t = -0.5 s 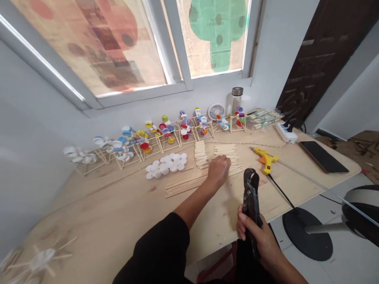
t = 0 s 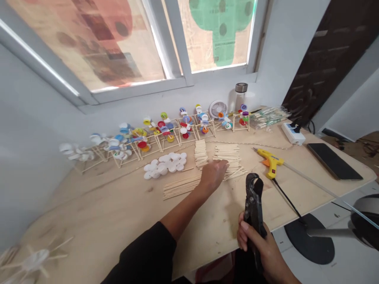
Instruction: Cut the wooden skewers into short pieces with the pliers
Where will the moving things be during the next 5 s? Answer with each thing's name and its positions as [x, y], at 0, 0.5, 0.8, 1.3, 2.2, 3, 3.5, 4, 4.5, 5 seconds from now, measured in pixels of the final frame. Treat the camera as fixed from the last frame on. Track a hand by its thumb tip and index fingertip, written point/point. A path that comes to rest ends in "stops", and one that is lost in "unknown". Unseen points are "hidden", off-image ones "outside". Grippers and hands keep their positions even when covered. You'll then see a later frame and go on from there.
black cutting pliers: [254, 214] [253, 213] [262, 192] [245, 174] [245, 205] [212, 215] [172, 214] [163, 214] [162, 215] [208, 217]
wooden skewer: hidden hidden hidden hidden [159, 186] [159, 200] [171, 203] [168, 203] [166, 203] [163, 204]
left hand: [227, 167]/[227, 168] [182, 181]/[184, 183] [184, 180]/[185, 182] [184, 179]/[186, 179] [161, 190]/[168, 193] [166, 216]/[172, 214] [174, 221]/[179, 218] [175, 222]/[181, 217] [169, 223]/[174, 229] [168, 223]/[170, 228]

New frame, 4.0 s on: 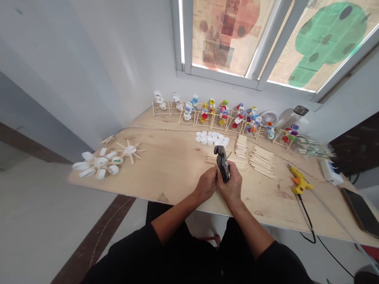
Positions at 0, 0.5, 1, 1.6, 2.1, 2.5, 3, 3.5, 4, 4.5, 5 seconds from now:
black cutting pliers: [222, 163] [224, 162] [254, 180] [254, 186] [246, 187] [244, 188] [243, 191] [244, 190] [246, 188] [247, 186] [247, 184]
wooden skewer: [220, 161] [218, 160] [215, 160] [217, 161] [219, 160] [232, 161] [249, 172] [252, 175] [249, 175] [244, 172] [247, 170]
left hand: [219, 175]/[223, 175] [216, 173]/[217, 179] [214, 173]/[214, 177] [215, 174]/[214, 179] [216, 173]/[213, 180] [221, 178]/[215, 185] [229, 180]/[224, 184] [231, 180]/[226, 185] [228, 178]/[227, 183] [230, 175]/[227, 178] [229, 171]/[229, 174]
right hand: [221, 172]/[222, 163] [220, 172]/[222, 164] [240, 187]/[243, 179] [244, 196]/[246, 188] [242, 199]/[243, 192] [243, 202]/[242, 193] [244, 204]/[244, 192] [244, 203]/[243, 193] [243, 200]/[243, 198] [241, 196]/[243, 201] [240, 193]/[243, 201]

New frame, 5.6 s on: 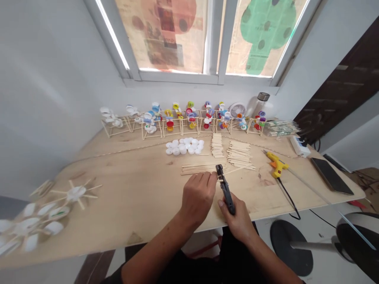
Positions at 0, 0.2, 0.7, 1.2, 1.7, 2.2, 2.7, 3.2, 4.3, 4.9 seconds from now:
black cutting pliers: [225, 189] [225, 188] [223, 187] [222, 183] [225, 191] [227, 193] [225, 194] [221, 189] [255, 189] [271, 200]
left hand: [212, 180]/[215, 176] [213, 177]/[215, 175] [212, 174]/[215, 170] [212, 173]/[215, 169] [214, 180]/[218, 175] [214, 182]/[219, 178] [216, 186]/[218, 180] [210, 179]/[214, 175] [229, 176]/[227, 179] [237, 179]/[240, 179]
right hand: [220, 201]/[225, 208] [219, 200]/[225, 207] [217, 197]/[222, 203] [218, 197]/[221, 202] [222, 211]/[224, 209] [222, 212]/[223, 211] [222, 209]/[224, 209] [219, 201]/[221, 205] [245, 196]/[241, 197] [261, 206]/[256, 206]

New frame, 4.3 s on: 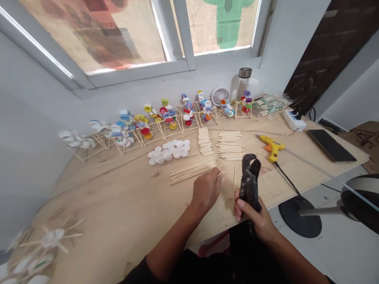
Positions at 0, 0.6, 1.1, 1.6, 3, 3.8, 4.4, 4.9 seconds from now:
black cutting pliers: [249, 188] [269, 195] [271, 201] [267, 196] [264, 203] [263, 206] [261, 209] [226, 207]
wooden skewer: hidden hidden hidden hidden [176, 187] [176, 190] [175, 186] [182, 194]
left hand: [221, 175]/[220, 179] [231, 174]/[235, 173] [237, 151]/[236, 154] [193, 168]/[193, 171] [184, 199]/[183, 197] [183, 207]/[184, 206] [181, 205]/[184, 204] [179, 222]/[181, 227]
right hand: [239, 200]/[236, 200] [259, 205]/[254, 205] [260, 206]/[254, 202] [255, 206]/[249, 202] [253, 219]/[248, 207] [251, 221]/[248, 211] [249, 222]/[246, 211] [228, 229]/[225, 217]

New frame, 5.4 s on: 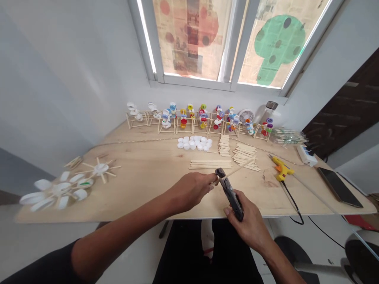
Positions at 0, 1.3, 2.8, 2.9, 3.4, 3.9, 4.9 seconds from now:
black cutting pliers: [230, 194] [233, 187] [228, 186] [228, 186] [229, 181] [229, 188] [230, 207]
wooden skewer: [231, 173] [234, 171] [230, 164] [231, 164] [232, 164] [235, 171] [242, 189]
left hand: [212, 187]/[216, 190] [213, 177]/[220, 180] [217, 168]/[219, 166] [217, 168]/[220, 166] [219, 170]/[221, 167] [220, 176]/[223, 172] [218, 193]/[224, 189]
right hand: [228, 210]/[228, 194] [229, 198]/[236, 206] [224, 195]/[227, 201] [223, 194]/[227, 200] [226, 194]/[228, 198] [227, 203]/[228, 203] [231, 224]/[230, 208]

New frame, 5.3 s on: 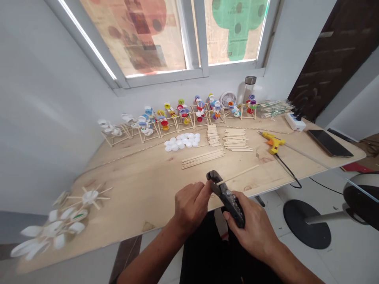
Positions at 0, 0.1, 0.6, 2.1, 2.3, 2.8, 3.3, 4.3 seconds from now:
black cutting pliers: [226, 198] [226, 198] [228, 198] [214, 180] [214, 181] [213, 178] [215, 181] [217, 189]
wooden skewer: [231, 178] [231, 179] [233, 178] [213, 159] [214, 159] [213, 159] [214, 163] [219, 167]
left hand: [208, 189]/[213, 185] [209, 190]/[214, 185] [210, 191]/[217, 187] [199, 167]/[200, 164] [199, 167]/[201, 163] [200, 168]/[202, 166] [200, 173]/[205, 169] [198, 180]/[205, 178]
right hand: [230, 215]/[228, 199] [230, 214]/[228, 196] [230, 213]/[227, 198] [214, 188]/[218, 192] [214, 188]/[218, 192] [215, 189]/[218, 191] [216, 193]/[219, 193] [218, 201]/[217, 189]

